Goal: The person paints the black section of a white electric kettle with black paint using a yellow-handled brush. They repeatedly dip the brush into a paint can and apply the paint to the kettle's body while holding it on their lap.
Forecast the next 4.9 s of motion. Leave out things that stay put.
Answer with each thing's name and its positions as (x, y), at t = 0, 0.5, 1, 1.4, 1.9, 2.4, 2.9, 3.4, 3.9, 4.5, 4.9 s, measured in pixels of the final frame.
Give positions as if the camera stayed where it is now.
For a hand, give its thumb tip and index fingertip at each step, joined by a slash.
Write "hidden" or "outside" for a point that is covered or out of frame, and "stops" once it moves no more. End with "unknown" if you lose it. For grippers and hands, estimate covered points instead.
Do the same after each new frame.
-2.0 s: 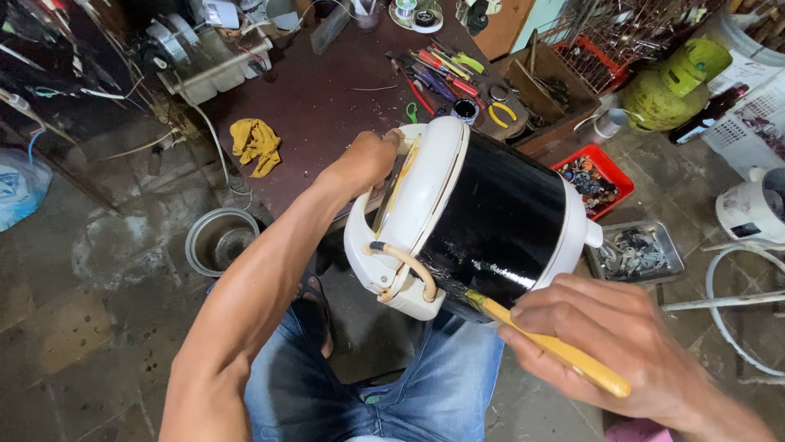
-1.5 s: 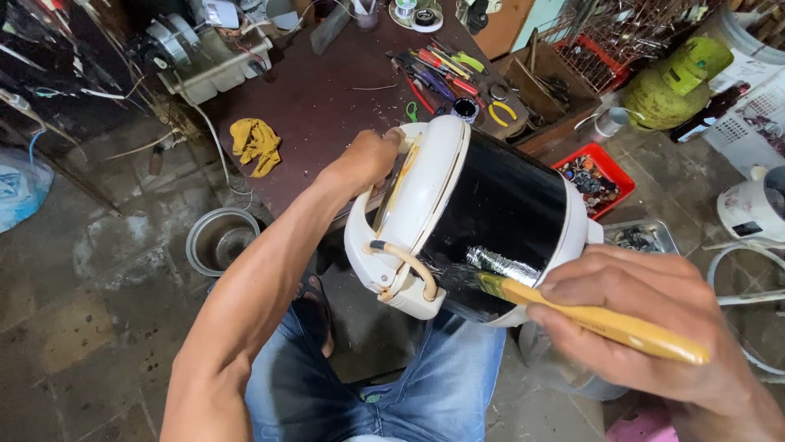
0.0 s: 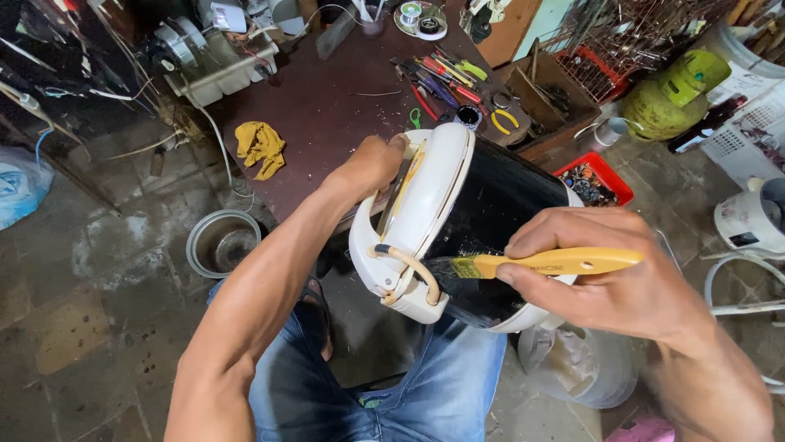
yellow-handled paintbrush: (534, 264) (512, 270) (612, 241) (571, 293) (574, 270) (611, 309) (529, 335) (523, 331) (543, 335) (538, 342) (579, 354)
left hand: (401, 135)/(390, 163) (402, 135)/(393, 167) (401, 134)/(385, 153) (401, 135)/(380, 149) (402, 133)/(383, 150) (401, 136)/(381, 152) (401, 136)/(382, 152) (401, 136)/(385, 156) (399, 138)/(384, 154) stops
right hand: (504, 274)/(515, 261) (481, 278)/(492, 271) (567, 246)/(585, 228) (540, 300)/(553, 292) (537, 273)/(559, 271) (569, 315)/(577, 308) (507, 342)/(519, 336) (497, 331)/(514, 328) (514, 335)/(531, 332) (512, 346)/(524, 340) (542, 352)/(557, 346)

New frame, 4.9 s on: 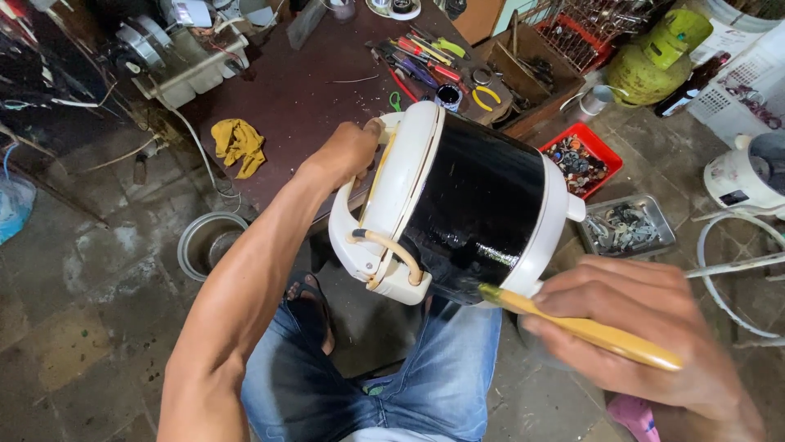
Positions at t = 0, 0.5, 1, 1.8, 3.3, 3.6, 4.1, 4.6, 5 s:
yellow-handled paintbrush: (562, 323) (697, 246) (657, 204) (528, 108) (529, 150) (500, 160) (594, 98) (592, 87) (554, 124)
left hand: (377, 122)/(358, 137) (374, 120)/(363, 152) (365, 125)/(347, 146) (374, 121)/(368, 157) (377, 118)/(361, 144) (377, 118)/(364, 142) (375, 120)/(357, 139) (374, 122)/(359, 144) (378, 121)/(371, 156)
right hand: (525, 324)/(540, 317) (747, 265)/(753, 260) (705, 220)/(681, 195) (527, 94)/(503, 106) (520, 154)/(502, 154) (487, 168)/(476, 179) (593, 90)/(572, 91) (598, 71)/(574, 82) (556, 112)/(532, 116)

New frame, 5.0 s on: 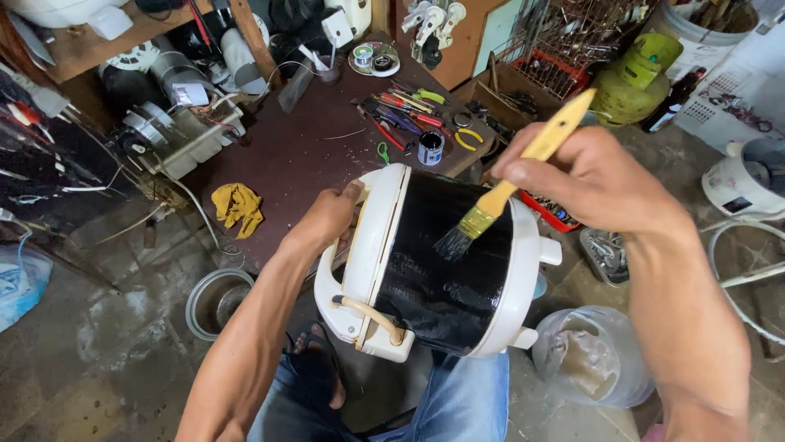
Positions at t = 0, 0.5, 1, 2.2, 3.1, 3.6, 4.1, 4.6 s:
black and white electric kettle: (432, 262) (430, 261) (434, 259) (440, 257) (421, 304) (395, 305) (380, 278) (401, 254)
yellow-handled paintbrush: (513, 179) (633, 128) (613, 177) (579, 139) (503, 215) (488, 213) (472, 173) (490, 167)
left hand: (359, 181)/(356, 214) (355, 184)/(352, 207) (355, 204)/(366, 206) (268, 218)/(333, 251) (302, 221)/(342, 267) (264, 225)/(308, 267) (251, 211)/(294, 253) (259, 159)/(295, 192)
right hand: (512, 169)/(493, 173) (673, 116)/(649, 116) (636, 207)/(628, 184) (622, 154)/(594, 136) (528, 219)/(511, 209) (510, 216)/(490, 205) (494, 169)/(475, 166) (514, 163)/(493, 160)

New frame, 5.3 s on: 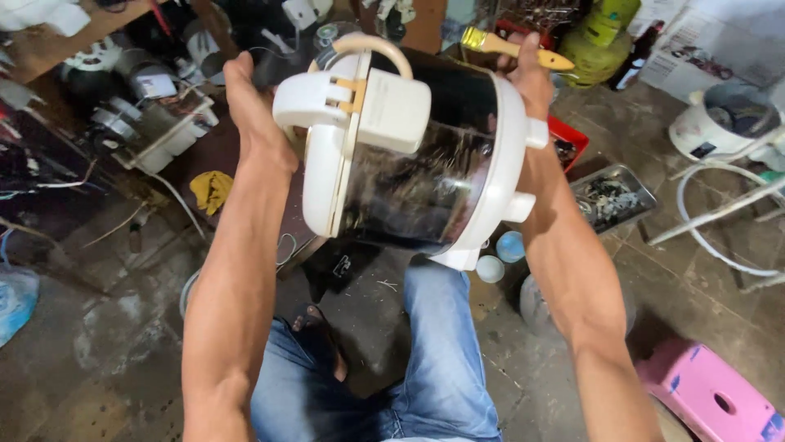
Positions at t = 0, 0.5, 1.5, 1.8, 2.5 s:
black and white electric kettle: (411, 150) (374, 221) (364, 246) (362, 228) (365, 225)
yellow-handled paintbrush: (509, 48) (456, 127) (437, 56) (412, 67) (405, 77)
left hand: (247, 56)/(274, 84) (240, 158)/(266, 185) (253, 237)/(274, 264) (251, 229)/(287, 251) (255, 231)/(283, 254)
right hand: (537, 39)/(510, 39) (473, 119)/(455, 119) (431, 51)/(431, 62) (404, 60)/(413, 77) (400, 81)/(406, 97)

